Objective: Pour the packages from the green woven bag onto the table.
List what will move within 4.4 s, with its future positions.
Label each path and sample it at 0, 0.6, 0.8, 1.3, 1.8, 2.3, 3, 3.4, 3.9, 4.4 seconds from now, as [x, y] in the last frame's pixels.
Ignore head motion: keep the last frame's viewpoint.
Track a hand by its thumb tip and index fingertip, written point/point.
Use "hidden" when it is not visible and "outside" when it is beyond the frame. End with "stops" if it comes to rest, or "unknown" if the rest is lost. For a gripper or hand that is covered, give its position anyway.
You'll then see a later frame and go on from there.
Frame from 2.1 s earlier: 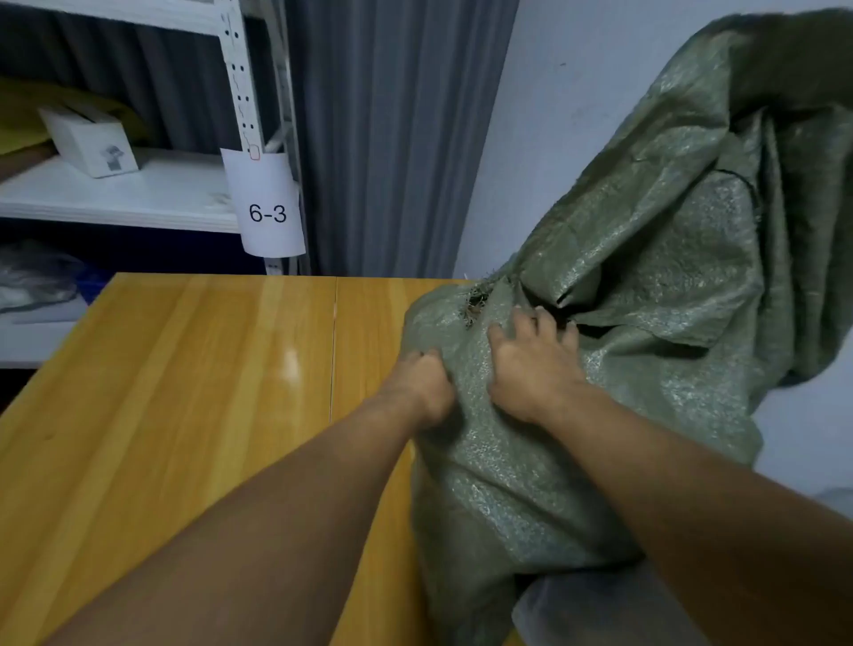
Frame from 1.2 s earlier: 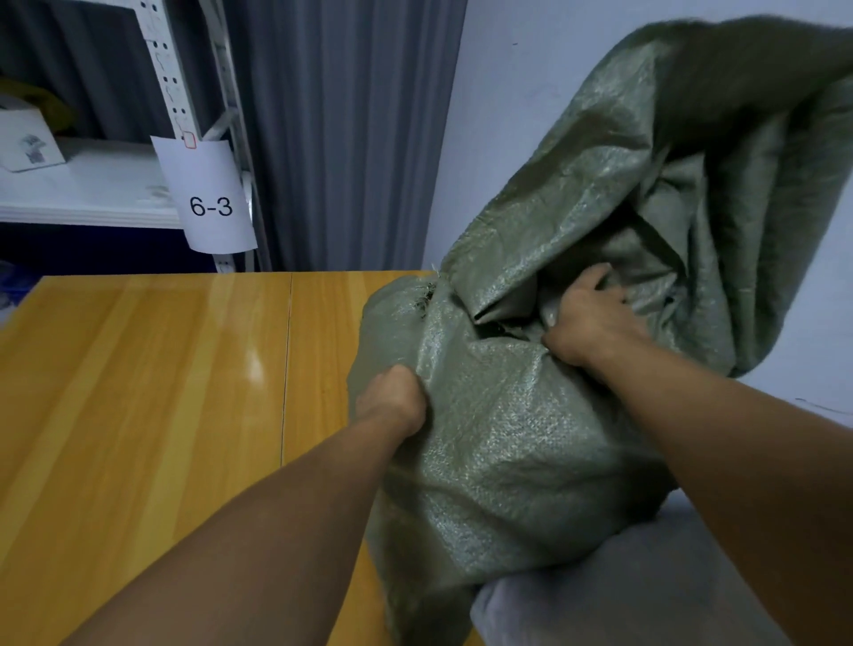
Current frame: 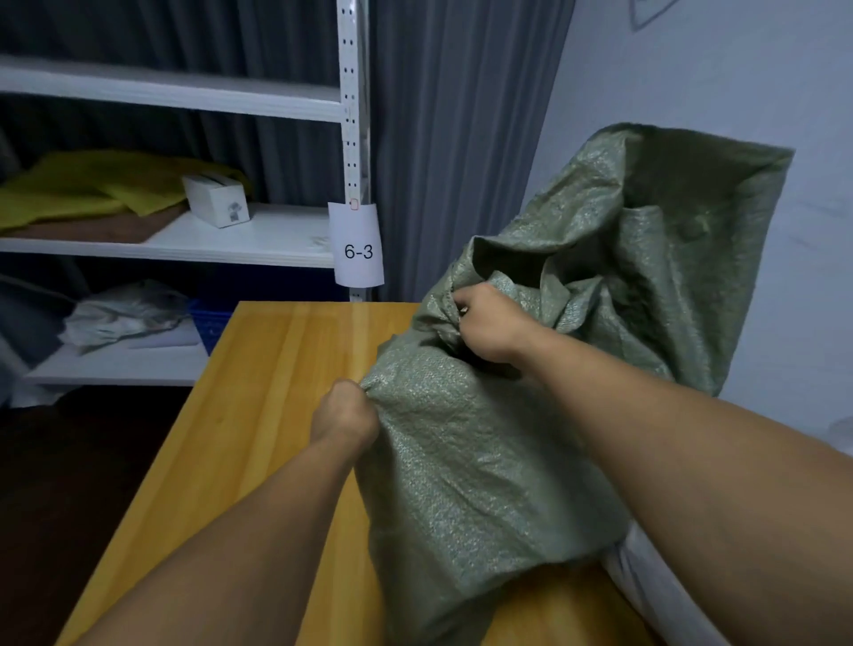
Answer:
green woven bag: [546, 366] [400, 466] [361, 486] [345, 507] [403, 535] [423, 556] [360, 559] [331, 575] [363, 582] [368, 601]
left hand: [345, 406]/[349, 404] [152, 386]/[150, 381] [115, 368]/[116, 356] [74, 300]/[91, 285] [266, 362]/[277, 357] [323, 405]/[333, 400] [303, 431]/[304, 450] [204, 490]/[181, 498] [262, 547]/[241, 552] [245, 481]/[250, 481]
right hand: [471, 319]/[452, 329] [382, 304]/[343, 305] [365, 313]/[325, 309] [383, 333]/[363, 327] [506, 422]/[508, 424] [459, 465]/[443, 442] [330, 454]/[314, 431] [389, 453]/[372, 449] [414, 479]/[398, 477] [260, 565]/[281, 517]

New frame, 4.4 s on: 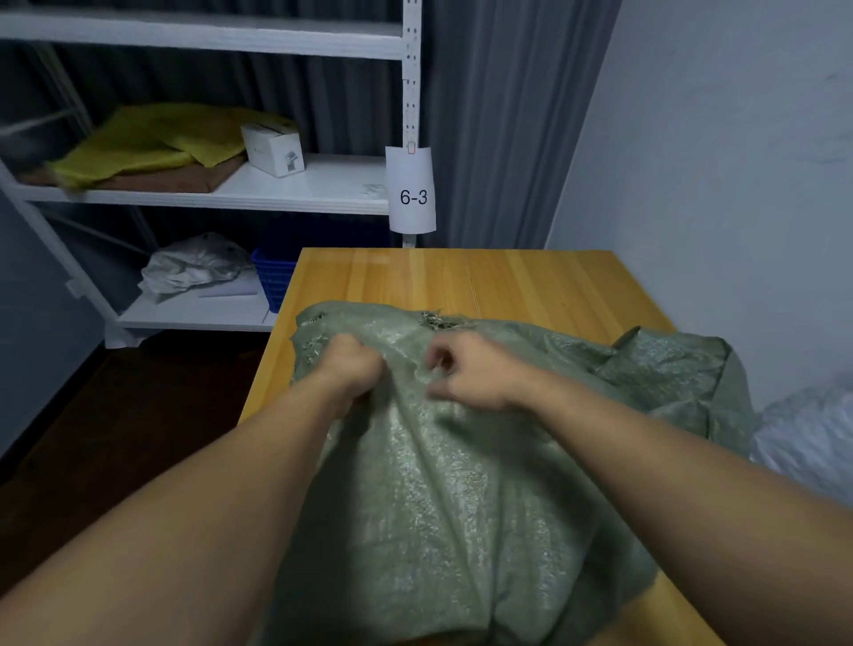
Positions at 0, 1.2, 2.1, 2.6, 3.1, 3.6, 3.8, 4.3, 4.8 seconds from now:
green woven bag: [486, 459] [567, 436] [571, 394] [577, 381] [560, 364] [581, 363] [549, 389] [540, 345] [590, 343]
left hand: [378, 365]/[382, 366] [475, 386]/[487, 370] [600, 307]/[538, 232] [502, 246]/[516, 234] [480, 229]/[483, 188] [406, 257]/[413, 272] [435, 254]/[441, 266] [437, 141]/[444, 170] [564, 146]/[561, 161]
right hand: [417, 413]/[424, 384] [598, 338]/[610, 326] [538, 248]/[555, 255] [506, 321]/[491, 271] [518, 263]/[513, 255] [567, 291]/[541, 290] [531, 321]/[511, 312] [583, 232]/[575, 221] [592, 240]/[579, 205]

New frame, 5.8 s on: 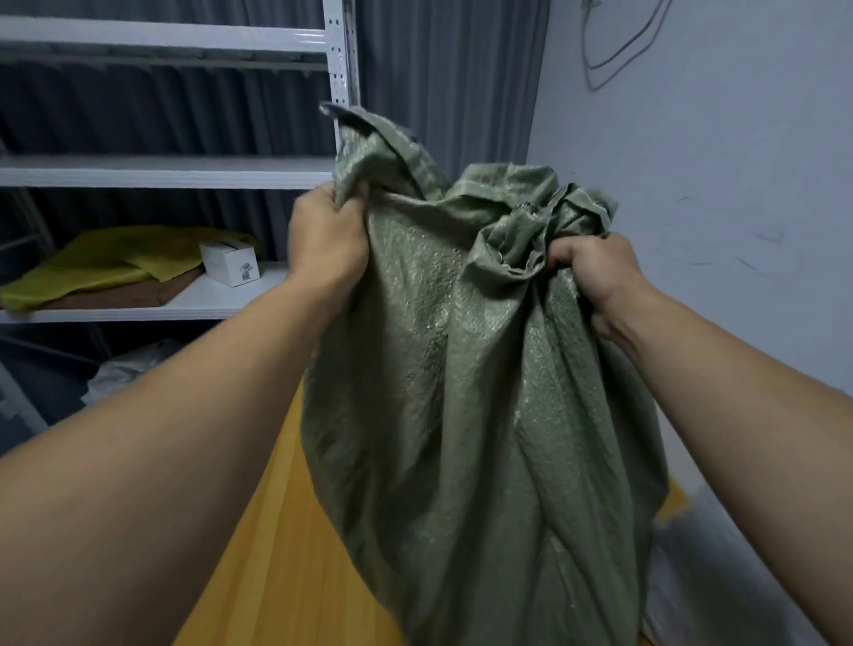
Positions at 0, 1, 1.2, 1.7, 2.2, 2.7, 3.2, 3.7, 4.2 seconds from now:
green woven bag: [480, 393] [498, 399] [507, 429] [501, 433] [501, 473] [479, 521] [413, 542] [433, 534] [486, 548]
left hand: [369, 190]/[374, 223] [495, 253]/[494, 249] [509, 282]/[518, 286] [542, 369]/[513, 329] [510, 456]/[491, 436] [448, 471]/[444, 476] [365, 444]/[365, 446] [399, 432]/[404, 433] [458, 409]/[469, 418]
right hand: [543, 274]/[542, 259] [491, 345]/[486, 301] [487, 369]/[484, 339] [517, 317]/[507, 314] [489, 363]/[487, 367] [493, 508]/[494, 485] [418, 477]/[426, 461] [455, 534]/[498, 455] [476, 506]/[465, 476]

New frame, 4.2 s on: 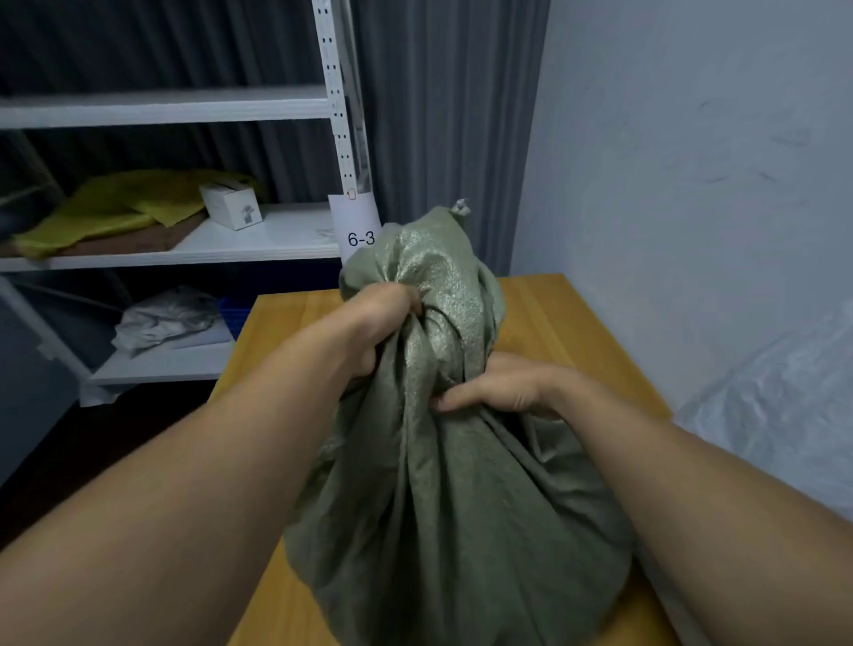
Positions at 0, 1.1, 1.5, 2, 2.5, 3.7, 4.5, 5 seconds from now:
green woven bag: [446, 446] [382, 458] [350, 461] [355, 472] [381, 442] [397, 414] [433, 376] [470, 391]
left hand: [420, 319]/[433, 329] [330, 362]/[321, 361] [268, 339]/[249, 360] [284, 350]/[279, 363] [372, 327]/[362, 318] [399, 297]/[384, 293] [430, 399]/[381, 330] [384, 399]/[384, 399]
right hand: [438, 409]/[429, 384] [344, 367]/[362, 344] [340, 426]/[371, 378] [402, 486]/[439, 416] [376, 375]/[370, 354] [368, 370]/[364, 352] [462, 245]/[469, 239] [514, 283]/[516, 276]

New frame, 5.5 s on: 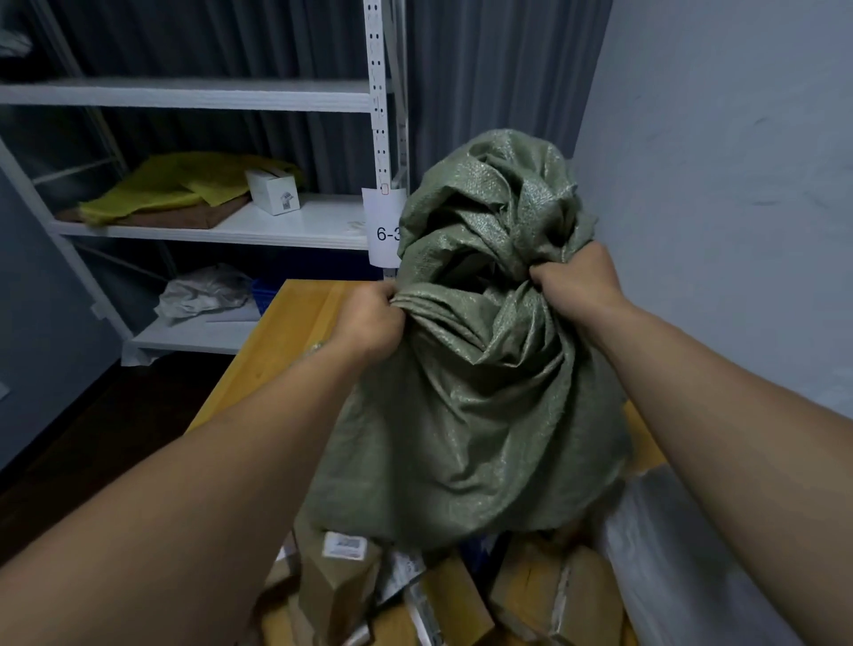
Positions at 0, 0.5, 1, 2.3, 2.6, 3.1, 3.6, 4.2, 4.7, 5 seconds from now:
green woven bag: [480, 360] [461, 359] [456, 268] [413, 96] [366, 198] [266, 260] [233, 152] [225, 197] [205, 202] [217, 203]
left hand: [395, 307]/[410, 311] [369, 344]/[373, 345] [382, 341]/[371, 290] [250, 105]/[116, 30] [274, 122]/outside [142, 153]/[146, 145] [216, 155]/[187, 135] [207, 175]/[174, 157] [179, 181]/[159, 177] [192, 166]/[217, 179]
right hand: [529, 269]/[541, 261] [509, 272]/[523, 262] [479, 119]/[489, 108] outside [311, 86]/[299, 83] [278, 272]/[292, 186] [264, 84]/[261, 78] [231, 170]/[216, 153] [241, 273]/[257, 194] [209, 235]/[232, 159]

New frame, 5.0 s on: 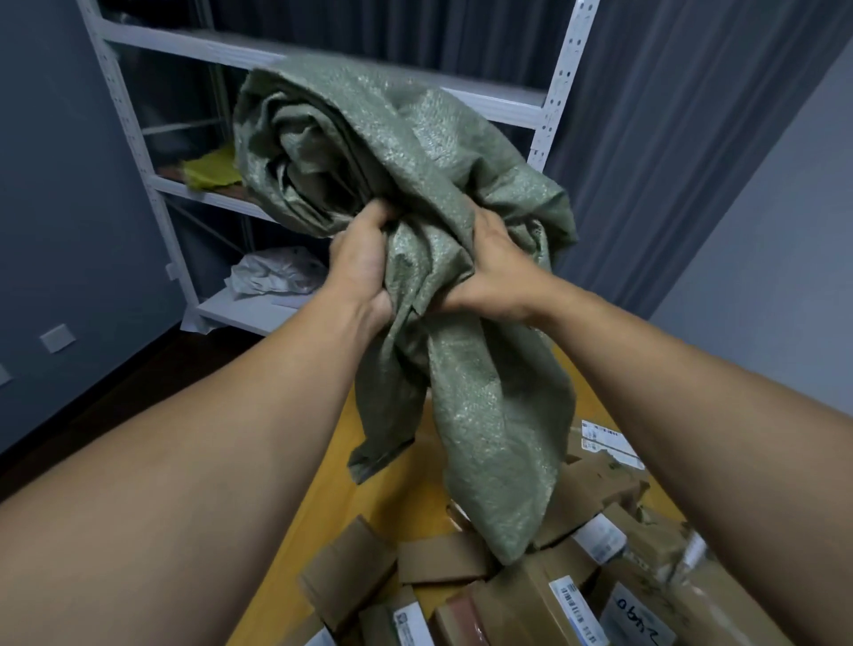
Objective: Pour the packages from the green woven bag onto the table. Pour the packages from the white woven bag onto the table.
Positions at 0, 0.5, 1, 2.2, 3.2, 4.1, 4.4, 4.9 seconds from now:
green woven bag: [426, 253] [505, 253] [494, 287] [490, 336] [466, 314] [445, 323] [453, 330] [453, 330]
small cardboard box with side label: hidden [441, 336] [441, 336] [441, 336] [441, 336] [441, 336] [428, 400] [426, 418]
left hand: [418, 200]/[423, 213] [435, 228]/[434, 241] [405, 309]/[406, 307] [399, 423]/[391, 399] [389, 430]/[380, 405] [391, 434]/[382, 409] [393, 441]/[384, 415] [380, 426]/[379, 421]
right hand: [420, 307]/[453, 192] [518, 232]/[526, 182] [506, 277]/[494, 255] [479, 301]/[481, 286] [468, 286]/[448, 276] [443, 361]/[451, 347] [432, 415]/[432, 382] [454, 412]/[472, 405]

